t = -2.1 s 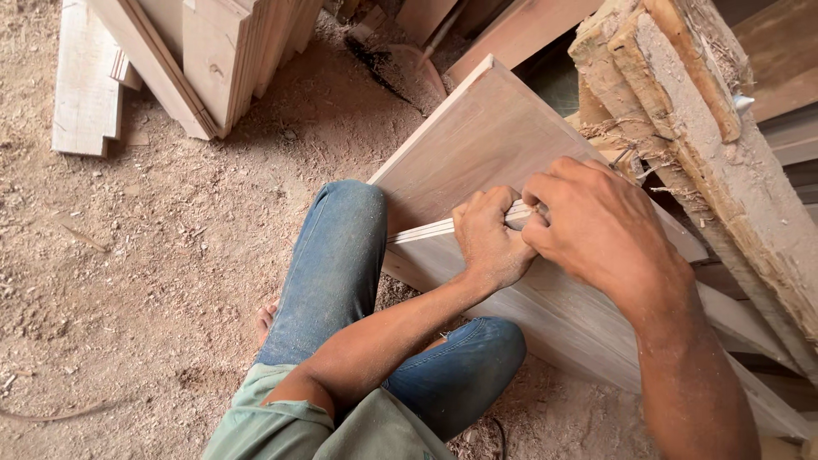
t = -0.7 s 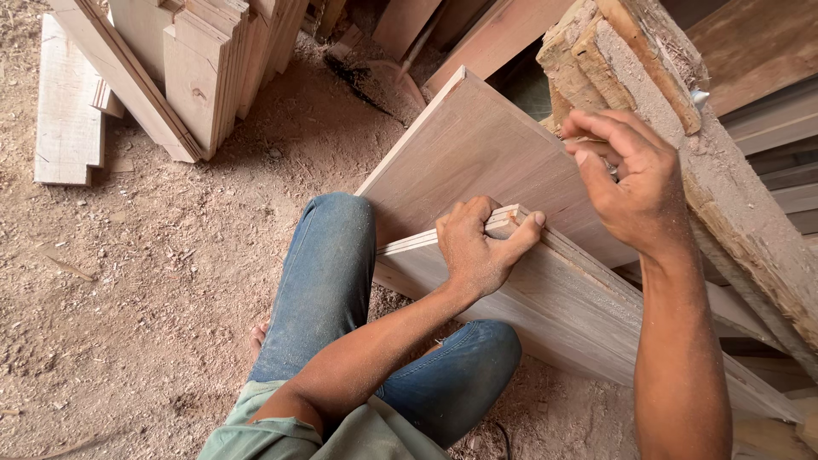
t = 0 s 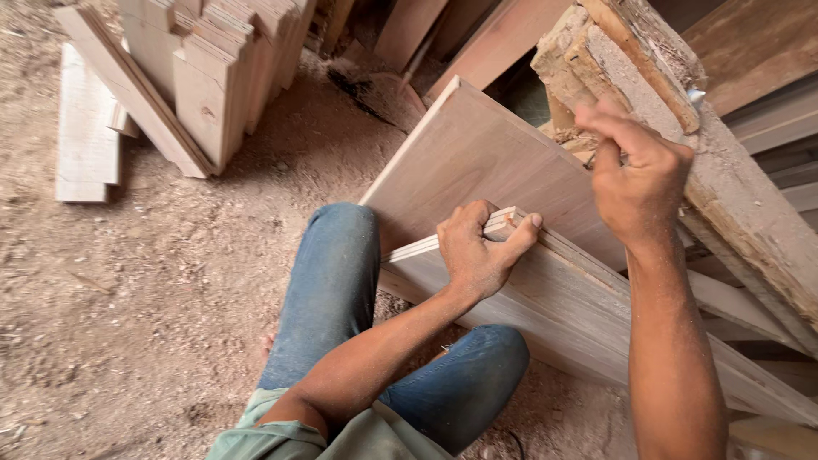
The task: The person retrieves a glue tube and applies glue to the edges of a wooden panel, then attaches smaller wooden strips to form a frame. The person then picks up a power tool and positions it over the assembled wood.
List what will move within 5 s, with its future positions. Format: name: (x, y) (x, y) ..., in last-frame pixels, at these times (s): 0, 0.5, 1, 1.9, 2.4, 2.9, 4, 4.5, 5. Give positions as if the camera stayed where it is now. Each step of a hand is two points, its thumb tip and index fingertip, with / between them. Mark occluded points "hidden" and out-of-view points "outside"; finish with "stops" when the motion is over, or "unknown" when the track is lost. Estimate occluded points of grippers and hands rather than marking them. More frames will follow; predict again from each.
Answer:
long grooved wooden panel: (575, 313) (546, 299) (569, 308) (562, 300) (572, 309) (575, 319) stops
right hand: (602, 132)/(594, 116) (606, 121)/(604, 113) (560, 210)/(556, 196) (550, 214)/(546, 207) (540, 227)/(517, 206) (527, 228)/(511, 209) (521, 233)/(506, 212) (525, 235)/(507, 212) (523, 230)/(500, 207)

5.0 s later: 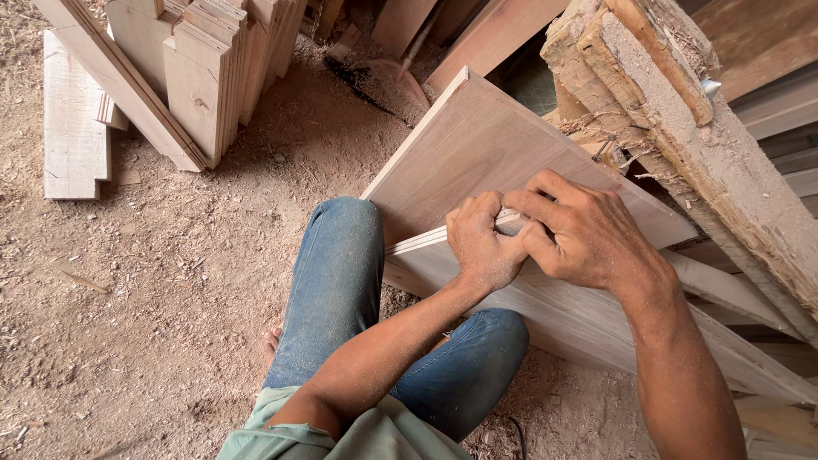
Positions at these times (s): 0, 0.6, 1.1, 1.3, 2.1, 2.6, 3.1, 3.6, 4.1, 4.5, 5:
long grooved wooden panel: (582, 313) (578, 288) (647, 287) (649, 293) (646, 331) (625, 340) (623, 333) (621, 326) (661, 332) (662, 322) (695, 318)
left hand: (542, 222)/(508, 219) (551, 196)/(515, 207) (539, 157)/(534, 160) (535, 158)/(531, 162) (509, 223)/(494, 239) (484, 215)/(480, 229) unknown
right hand: (535, 226)/(511, 202) (625, 268)/(642, 252) (517, 338)/(522, 339) (510, 337)/(513, 337) (520, 347)/(522, 344) (510, 347)/(511, 343) (509, 346)/(512, 341) (515, 339)/(517, 336) (600, 323)/(624, 319) (552, 267)/(582, 243) (567, 239)/(596, 214)

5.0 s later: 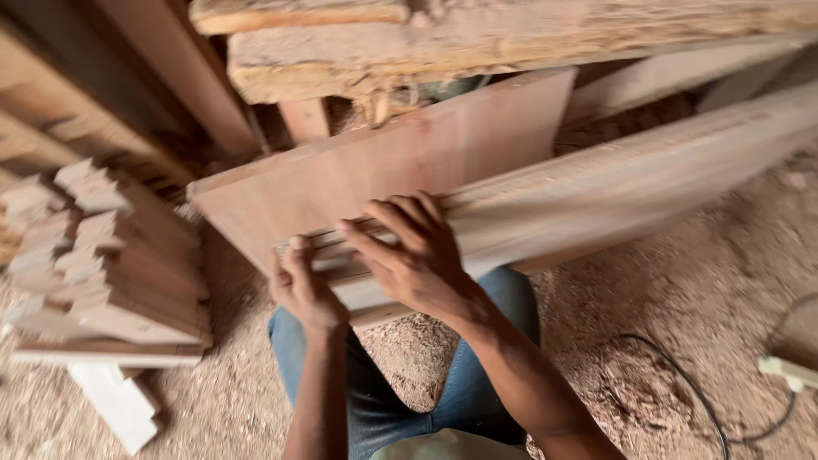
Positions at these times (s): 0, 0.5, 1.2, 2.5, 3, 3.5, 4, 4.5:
long grooved wooden panel: (562, 198) (551, 213) (549, 209) (497, 325) (517, 330) (505, 338) (531, 323) (521, 303)
short wooden panel: (383, 172) (383, 172) (383, 172) (383, 172) (316, 218) (334, 224) (336, 214) (351, 224)
left hand: (293, 243)/(305, 244) (284, 235)/(299, 246) (288, 256)/(298, 251) outside/(308, 451) outside outside outside outside
right hand: (356, 252)/(341, 223) (348, 250)/(338, 223) (360, 252)/(365, 226) (343, 198)/(334, 171) (322, 202)/(275, 135) (306, 192)/(294, 157) (311, 162)/(283, 148) (346, 201)/(279, 184)

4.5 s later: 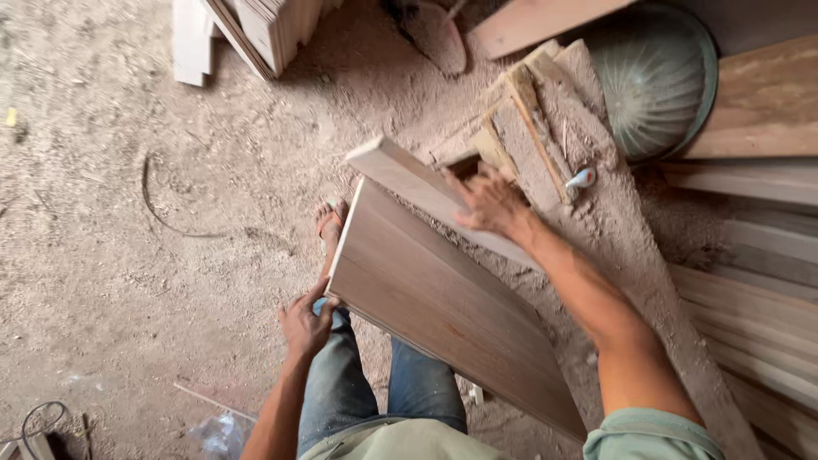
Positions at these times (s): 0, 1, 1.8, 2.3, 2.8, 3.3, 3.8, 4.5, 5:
long grooved wooden panel: (447, 300) (434, 304) (506, 307) (497, 268) (497, 266) (528, 286) stops
short wooden panel: (441, 202) (487, 314) outside outside outside outside outside outside outside
left hand: (335, 301)/(326, 280) (335, 301)/(323, 275) (406, 238)/(406, 226) (450, 194)/(444, 184) (447, 187)/(439, 184) (401, 322)/(398, 302) outside outside outside
right hand: (453, 213)/(443, 169) (561, 419)/(558, 370) outside unknown

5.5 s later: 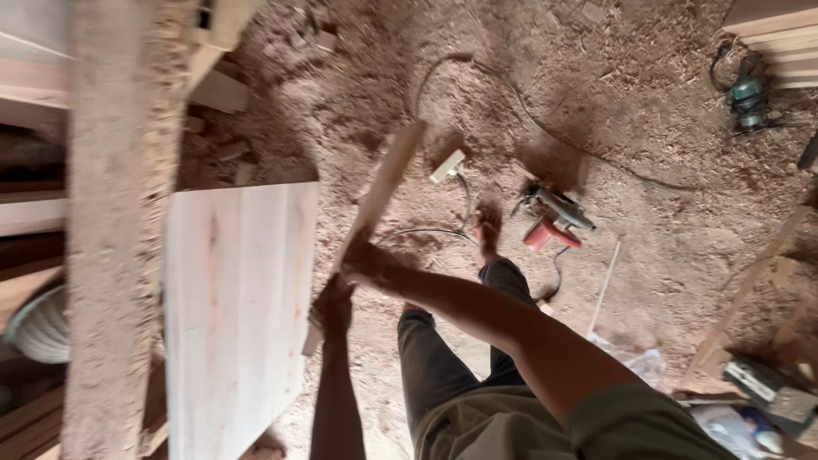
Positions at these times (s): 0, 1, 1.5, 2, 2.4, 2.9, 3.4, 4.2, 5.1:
short wooden panel: (368, 230) (335, 200) (336, 222) (340, 234) (339, 234) (325, 235) (316, 235) (322, 225) (318, 233)
red circular saw: (552, 217) (558, 211) (596, 235) (632, 280) (602, 167) (425, 93) (426, 107) (423, 127) (398, 165)
left hand: (353, 279)/(338, 274) (317, 230)/(285, 224) (337, 234)/(301, 227) (358, 227)/(327, 211) (354, 224)/(328, 210) (367, 188)/(347, 211) (393, 158)/(375, 168) (390, 165)/(378, 171) (371, 209)/(355, 210)
right hand: (408, 264)/(402, 256) (549, 232)/(543, 206) (580, 238)/(586, 228) (628, 289)/(639, 280) (595, 193)/(615, 169) (442, 110)/(408, 105) (437, 118)/(409, 121) (437, 123)/(418, 124) (403, 178)/(391, 176)

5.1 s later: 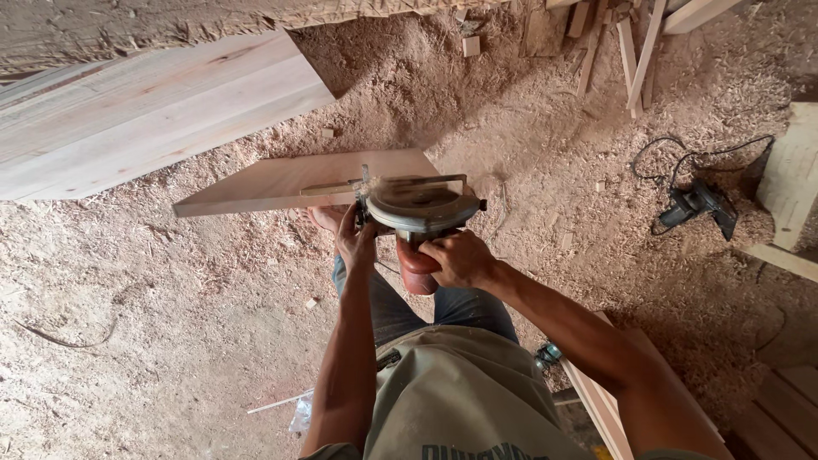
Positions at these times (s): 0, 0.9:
red circular saw: (419, 220) (399, 219)
right hand: (430, 265)/(424, 252) (410, 265)/(402, 254)

